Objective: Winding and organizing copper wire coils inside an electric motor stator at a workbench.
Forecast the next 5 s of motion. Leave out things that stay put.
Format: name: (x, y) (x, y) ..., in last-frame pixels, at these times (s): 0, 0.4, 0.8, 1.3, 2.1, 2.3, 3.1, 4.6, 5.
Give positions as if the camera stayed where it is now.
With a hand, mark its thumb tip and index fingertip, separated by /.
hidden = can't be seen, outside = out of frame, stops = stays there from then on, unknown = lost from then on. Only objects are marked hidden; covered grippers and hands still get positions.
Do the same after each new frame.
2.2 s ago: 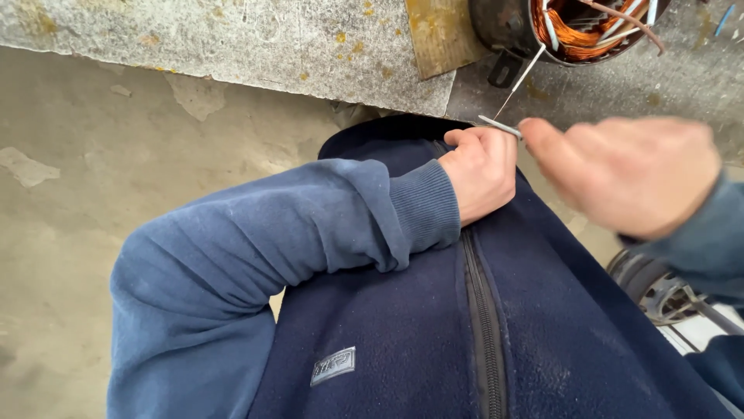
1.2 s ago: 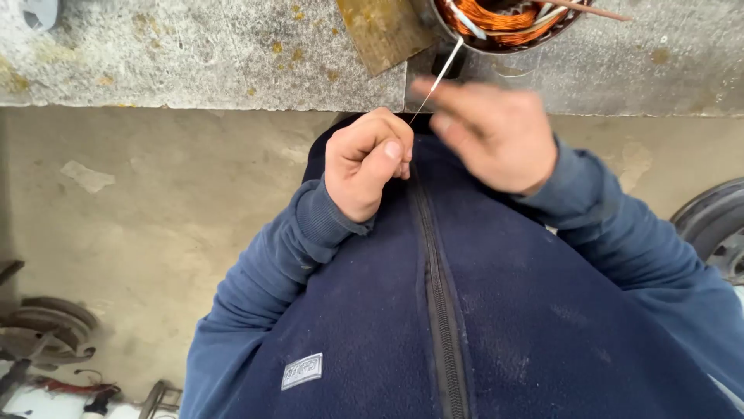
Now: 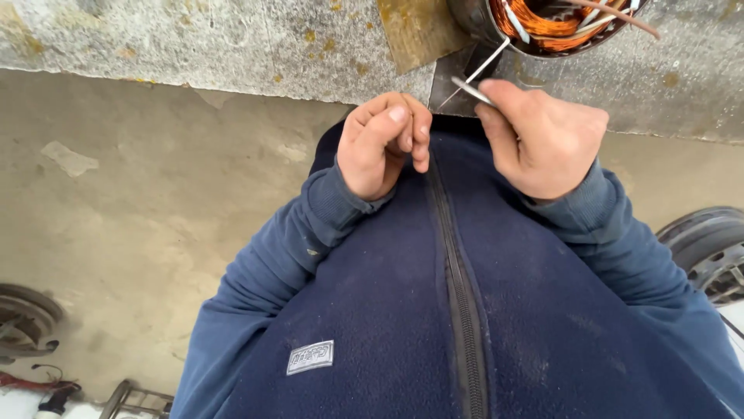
steel knife: (480, 95) (452, 115) (567, 83) (467, 108) (541, 130) (502, 115) (483, 121) (481, 77) (459, 76)
left hand: (400, 109)/(401, 139) (400, 107)/(401, 137) (399, 112)/(401, 139) (402, 115)/(399, 146) (360, 115)/(364, 147) (415, 87)/(433, 100) (466, 128)/(438, 140) (444, 164)/(449, 161) (436, 150)/(423, 139)
right hand: (481, 103)/(489, 85) (469, 113)/(467, 97) (562, 106)/(561, 91) (472, 123)/(461, 92) (523, 141)/(539, 117) (502, 125)/(510, 101) (503, 134)/(500, 115) (504, 103)/(493, 66) (501, 100)/(475, 66)

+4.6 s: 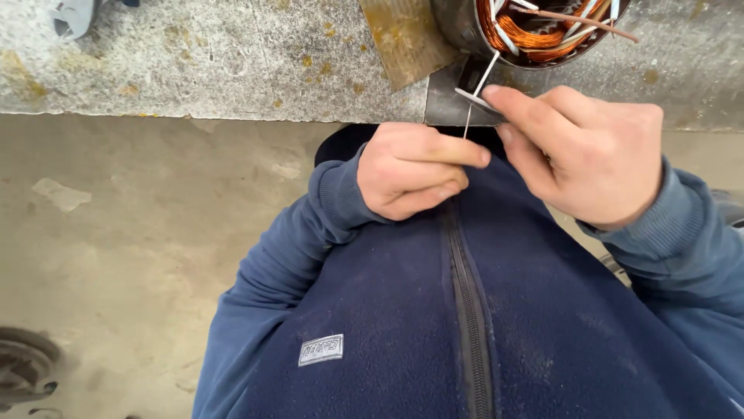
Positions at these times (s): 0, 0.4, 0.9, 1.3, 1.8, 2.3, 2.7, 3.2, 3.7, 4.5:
steel knife: (482, 102) (465, 102) (439, 104) (462, 105) (455, 133) (450, 139) (513, 135) (475, 113) (469, 121) (611, 39)
left hand: (453, 183)/(457, 179) (441, 169)/(427, 159) (441, 163)/(433, 143) (443, 178)/(430, 160) (426, 142)/(435, 174) (404, 143)/(414, 178) (398, 145)/(407, 179) (437, 155)/(439, 178) (437, 153)/(442, 177) (483, 114)/(478, 146)
right hand: (505, 124)/(493, 93) (503, 122)/(477, 94) (477, 129)/(455, 95) (502, 135)/(484, 97) (476, 148)/(467, 124) (475, 150)/(468, 129) (512, 149)/(504, 120) (480, 132)/(479, 102) (475, 139)/(478, 109) (612, 52)/(635, 20)

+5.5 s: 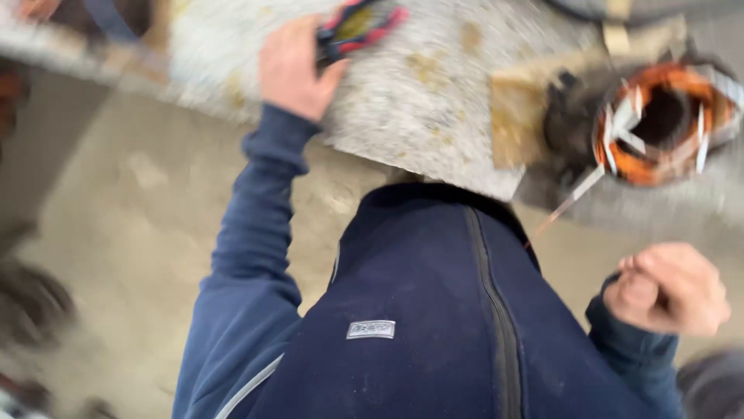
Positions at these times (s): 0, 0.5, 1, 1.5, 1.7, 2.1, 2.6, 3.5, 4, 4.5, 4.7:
red and blue cutting pliers: (349, 33) (485, 221) (551, 237) (538, 229) (535, 223) (532, 220) (532, 223) (598, 199) (621, 168) (589, 137) (576, 128)
left hand: (344, 64)/(317, 18) (473, 221)/(473, 203) (496, 198)/(502, 205) (493, 204)/(496, 218) (493, 202)/(496, 216) (492, 202)/(491, 217) (491, 204)/(490, 220) (376, 87)/(374, 83) (444, 81)/(449, 70) (457, 100)/(475, 87) outside
right hand: (638, 280)/(646, 253) (497, 250)/(532, 208) (527, 260)/(522, 237) (548, 257)/(520, 202) (544, 249)/(520, 195) (540, 246)/(514, 201) (538, 248)/(511, 198) (606, 220)/(616, 179) (610, 187)/(647, 157) (590, 167)/(602, 155) (621, 163)/(628, 153)

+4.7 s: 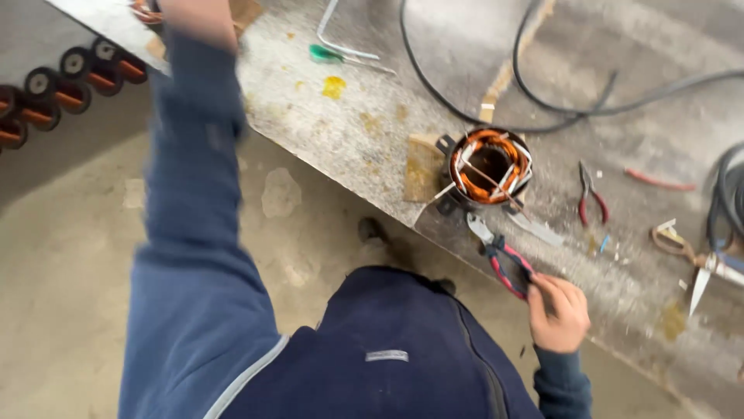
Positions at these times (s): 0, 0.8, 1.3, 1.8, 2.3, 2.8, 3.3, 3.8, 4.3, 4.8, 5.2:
steel knife: (538, 229) (538, 229) (538, 229) (538, 229) (538, 229) (538, 229) (553, 265) (490, 297) (448, 263) (453, 258) (461, 255)
red and blue cutting pliers: (501, 255) (524, 302) stops
motor stator with copper windings: (488, 166) (488, 166) (516, 227) (493, 217) (492, 235) stops
left hand: (293, 40)/(293, 37) (405, 147)/(413, 142) (462, 193)/(470, 188) (430, 243)/(436, 220) (463, 286)/(469, 261) (361, 286)/(361, 301) (435, 299)/(432, 293) (427, 318)/(426, 309) (431, 314)/(424, 303) (430, 315)/(423, 302) (431, 321)/(418, 303)
right hand: (534, 286)/(538, 278) (536, 310)/(543, 301) (502, 300)/(540, 278) (519, 246)/(554, 200) (558, 258)/(571, 218) (581, 290)/(597, 266) (563, 287)/(575, 285) (489, 321)/(495, 306) (468, 295)/(467, 281) (474, 294)/(473, 277) (477, 295)/(482, 293)

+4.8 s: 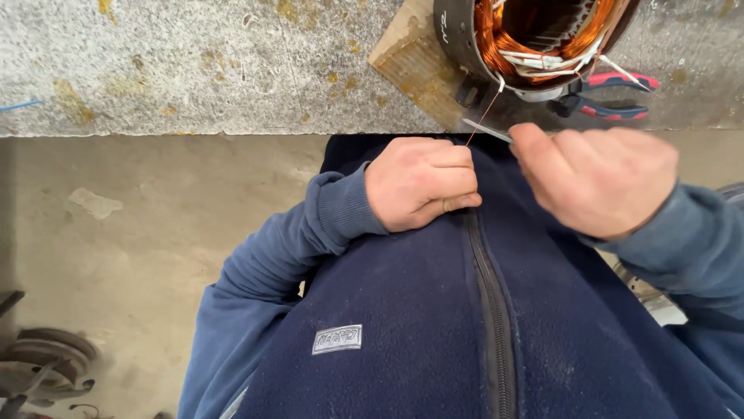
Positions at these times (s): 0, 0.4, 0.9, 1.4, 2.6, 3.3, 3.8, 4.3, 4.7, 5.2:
steel knife: (494, 133) (513, 118) (522, 132) (530, 143) (558, 121) (561, 121) (600, 126) (575, 137) (574, 105) (549, 117)
left hand: (478, 208)/(462, 194) (481, 211)/(456, 197) (479, 187)/(466, 183) (464, 181)/(450, 171) (426, 151)/(412, 185) (423, 149)/(409, 185) (424, 155)/(406, 187) (458, 192)/(446, 186) (460, 183)/(453, 173) (483, 188)/(466, 177)
right hand: (529, 150)/(524, 129) (533, 147)/(541, 143) (538, 151)/(530, 120) (549, 148)/(554, 130) (509, 131)/(521, 120) (506, 150)/(516, 146) (531, 131)/(538, 122) (552, 148)/(553, 138) (584, 139)/(592, 121) (589, 141)/(598, 130)

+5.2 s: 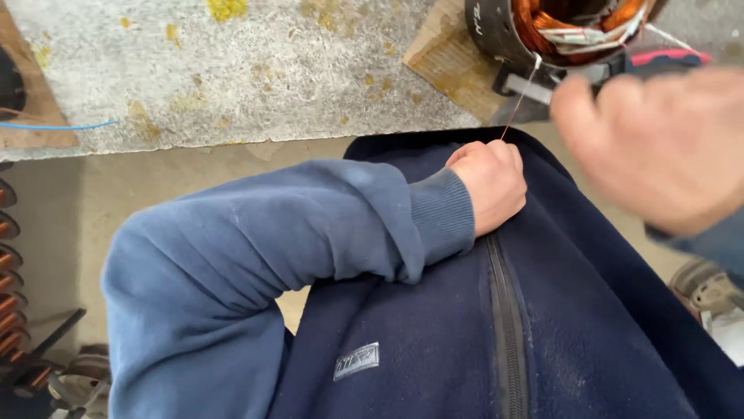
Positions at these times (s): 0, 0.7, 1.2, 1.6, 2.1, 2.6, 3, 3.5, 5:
steel knife: (535, 91) (541, 142) (509, 111) (512, 115) (524, 156) (527, 95) (521, 112) (542, 115) (506, 133)
left hand: (493, 182)/(476, 172) (440, 154)/(435, 187) (433, 141)/(429, 173) (438, 143)/(434, 175) (445, 152)/(440, 182) (454, 149)/(448, 179) (454, 152)/(446, 182) (457, 154)/(449, 183) (443, 155)/(431, 184)
right hand: (600, 126)/(608, 114) (530, 168)/(542, 146) (509, 125)/(519, 112) (525, 131)/(531, 121) (520, 175)/(532, 152) (530, 126)/(545, 127) (539, 124)/(550, 125) (562, 135)/(584, 135) (520, 135)/(537, 131)

